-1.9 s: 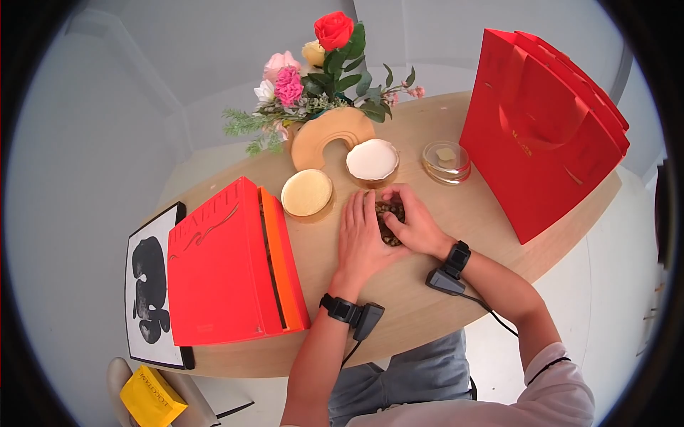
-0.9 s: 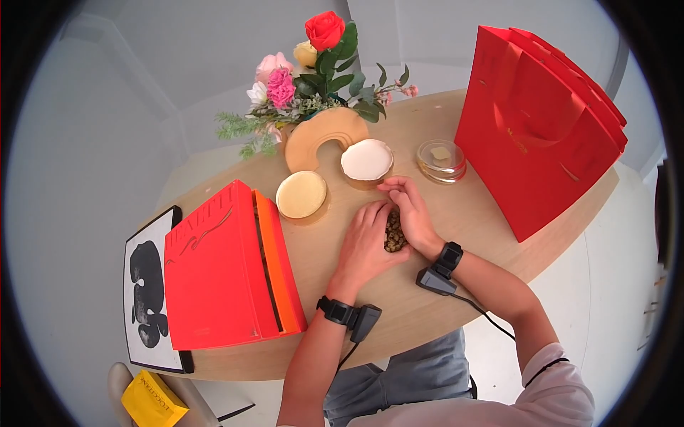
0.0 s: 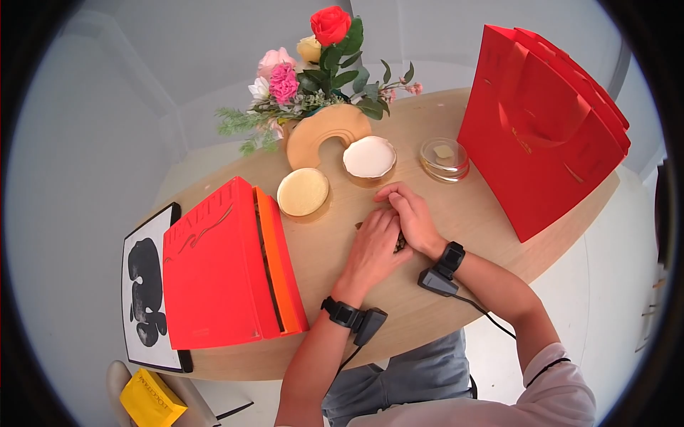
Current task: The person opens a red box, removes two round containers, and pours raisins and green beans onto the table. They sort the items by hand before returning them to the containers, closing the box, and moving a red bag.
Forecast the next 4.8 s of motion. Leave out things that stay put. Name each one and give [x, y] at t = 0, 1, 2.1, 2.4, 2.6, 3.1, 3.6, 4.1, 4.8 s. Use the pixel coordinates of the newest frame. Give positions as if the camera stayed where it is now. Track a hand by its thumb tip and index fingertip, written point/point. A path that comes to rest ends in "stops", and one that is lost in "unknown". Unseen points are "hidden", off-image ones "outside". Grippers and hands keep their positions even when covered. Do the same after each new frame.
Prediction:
pile of mixed raisins and green beans: [399, 238] [400, 231] [379, 237] [378, 233] [379, 231] [375, 234] [381, 226] [377, 222] [387, 221]
left hand: [406, 246]/[403, 214] [408, 238]/[397, 209] [361, 210]/[367, 197] [356, 210]/[369, 196] [357, 211]/[368, 196] [346, 208]/[365, 196] [361, 212]/[368, 198] [372, 231]/[360, 202] [407, 246]/[379, 196]
right hand: [393, 196]/[381, 195] [404, 183]/[392, 177] [379, 272]/[371, 192] [373, 265]/[370, 190] [374, 261]/[370, 190] [374, 260]/[368, 197] [374, 248]/[371, 194] [378, 237]/[372, 198] [388, 210]/[382, 194]

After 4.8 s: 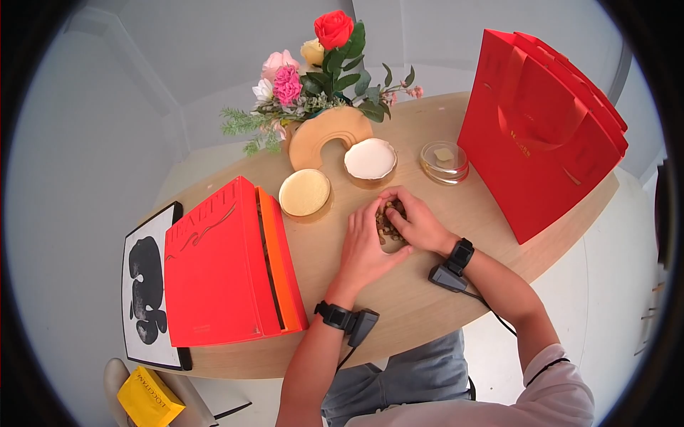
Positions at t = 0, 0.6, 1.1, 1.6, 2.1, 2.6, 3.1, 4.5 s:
pile of mixed raisins and green beans: [387, 222] [397, 233] [399, 233] [402, 230] [400, 227] [398, 229] [393, 230] [387, 228]
left hand: [407, 246]/[379, 197] [415, 248]/[389, 200] [414, 247]/[386, 201] [416, 242]/[397, 202] [409, 244]/[383, 202] [411, 246]/[389, 198] [412, 242]/[378, 189] [403, 258]/[357, 203]
right hand: [388, 211]/[382, 195] [397, 194]/[385, 183] [408, 187]/[400, 179] [407, 186]/[397, 180] [403, 194]/[395, 187] [397, 197]/[390, 188] [390, 206]/[384, 187] [393, 258]/[385, 185]

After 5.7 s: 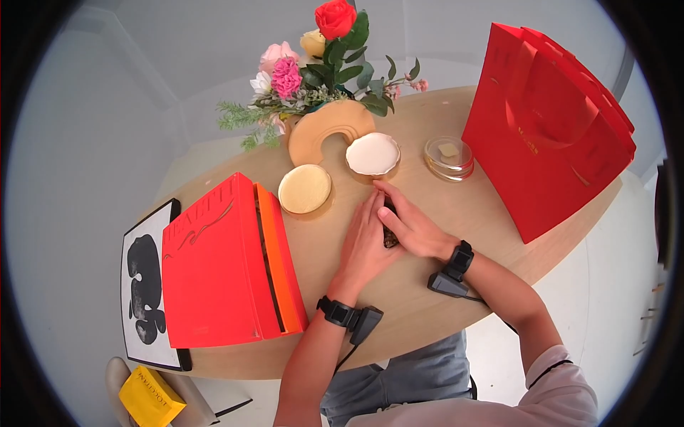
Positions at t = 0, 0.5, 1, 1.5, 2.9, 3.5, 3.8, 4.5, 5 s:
pile of mixed raisins and green beans: [389, 232] [388, 220] [389, 215] [387, 223] [395, 225] [392, 235] [394, 223] [385, 229] [389, 221]
left hand: [407, 239]/[382, 190] [393, 231]/[380, 198] [375, 224]/[379, 201] [395, 229]/[382, 200] [410, 256]/[378, 197] [406, 246]/[393, 202] [392, 232]/[388, 205] [367, 221]/[378, 206] [394, 248]/[383, 205]
right hand: [381, 213]/[379, 184] [389, 258]/[377, 192] [388, 225]/[379, 195] [401, 210]/[386, 195] [391, 249]/[382, 191] [378, 220]/[378, 189] [387, 256]/[378, 194] [376, 247]/[373, 198] [384, 233]/[379, 198]

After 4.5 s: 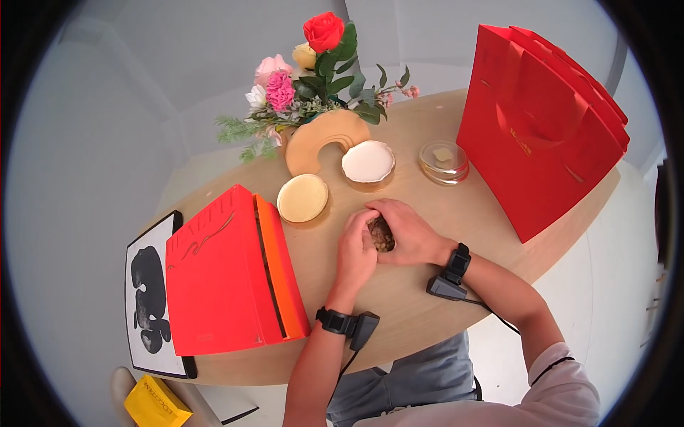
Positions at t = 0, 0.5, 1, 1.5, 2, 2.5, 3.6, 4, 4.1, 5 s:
pile of mixed raisins and green beans: [382, 235] [385, 227] [387, 225] [384, 234] [394, 231] [397, 233] [396, 231] [393, 232] [395, 232] [393, 238]
left hand: [364, 228]/[374, 213] [391, 253]/[379, 211] [419, 312]/[390, 225] [411, 266]/[370, 200] [414, 251]/[376, 194] [413, 252]/[392, 199] [414, 250]/[389, 198] [409, 257]/[375, 201] [411, 257]/[379, 200] [408, 248]/[389, 203]
right hand: [373, 253]/[369, 205] [381, 239]/[375, 205] [385, 227]/[377, 205] [387, 219]/[378, 201] [394, 199]/[388, 186] [397, 191]/[387, 185] [400, 186]/[389, 185] [404, 185]/[394, 183] [401, 187]/[391, 185] [384, 208]/[376, 196]

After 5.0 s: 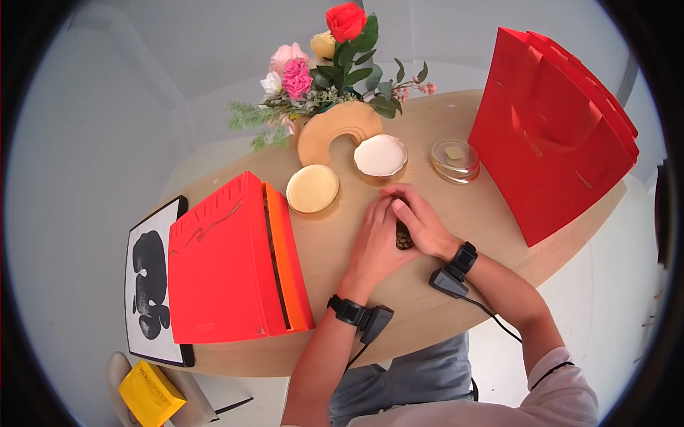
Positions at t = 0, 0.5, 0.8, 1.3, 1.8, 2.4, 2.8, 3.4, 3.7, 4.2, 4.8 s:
pile of mixed raisins and green beans: [403, 234] [391, 221] [386, 215] [392, 220] [391, 247] [398, 246] [395, 248] [393, 247] [389, 243] stops
left hand: [416, 244]/[400, 198] [375, 211]/[376, 197] [369, 211]/[378, 197] [369, 206]/[379, 194] [377, 197]/[384, 184] [392, 205]/[392, 188] [389, 206]/[391, 188] [387, 204]/[392, 185] [382, 201]/[389, 185] [379, 204]/[387, 186] [376, 204]/[384, 188]
right hand: [395, 202]/[387, 190] [390, 225]/[386, 198] [386, 222]/[383, 201] [386, 222]/[389, 196] [385, 281]/[381, 204] [382, 259]/[384, 204] [381, 260]/[382, 206] [382, 259]/[381, 207] [381, 256]/[380, 208] [380, 253]/[382, 207] [382, 252]/[383, 225]

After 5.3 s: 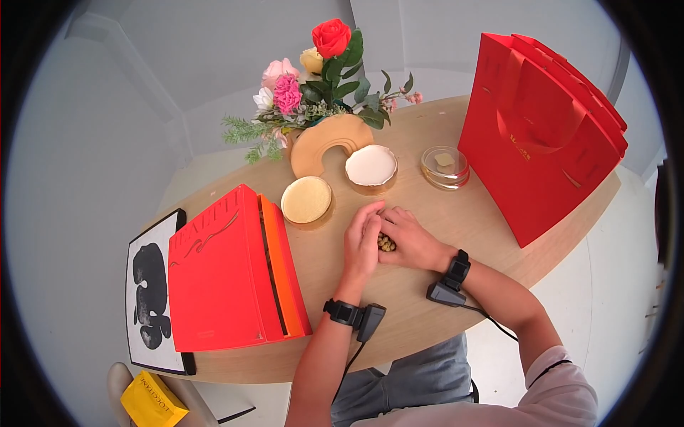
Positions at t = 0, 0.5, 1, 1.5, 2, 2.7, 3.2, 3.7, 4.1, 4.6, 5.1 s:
pile of mixed raisins and green beans: [386, 242] [392, 236] [396, 230] [400, 235] [402, 236] [393, 237] [392, 231] [388, 223] [396, 217] [399, 226] [399, 227]
left hand: [374, 217]/[381, 204] [417, 250]/[385, 199] [416, 258]/[386, 195] [416, 253]/[389, 193] [414, 249]/[400, 207] [390, 233]/[391, 213] [383, 222]/[387, 210] [397, 228]/[386, 204] [418, 253]/[388, 202] [415, 245]/[395, 196] [414, 241]/[395, 199]
right hand: [377, 254]/[376, 235] [385, 244]/[379, 219] [389, 228]/[384, 206] [397, 217]/[393, 190] [399, 206]/[394, 184] [385, 274]/[374, 206] [381, 251]/[376, 202] [384, 239]/[383, 195] [386, 229]/[388, 190] [393, 216]/[390, 191] [404, 205]/[397, 189]

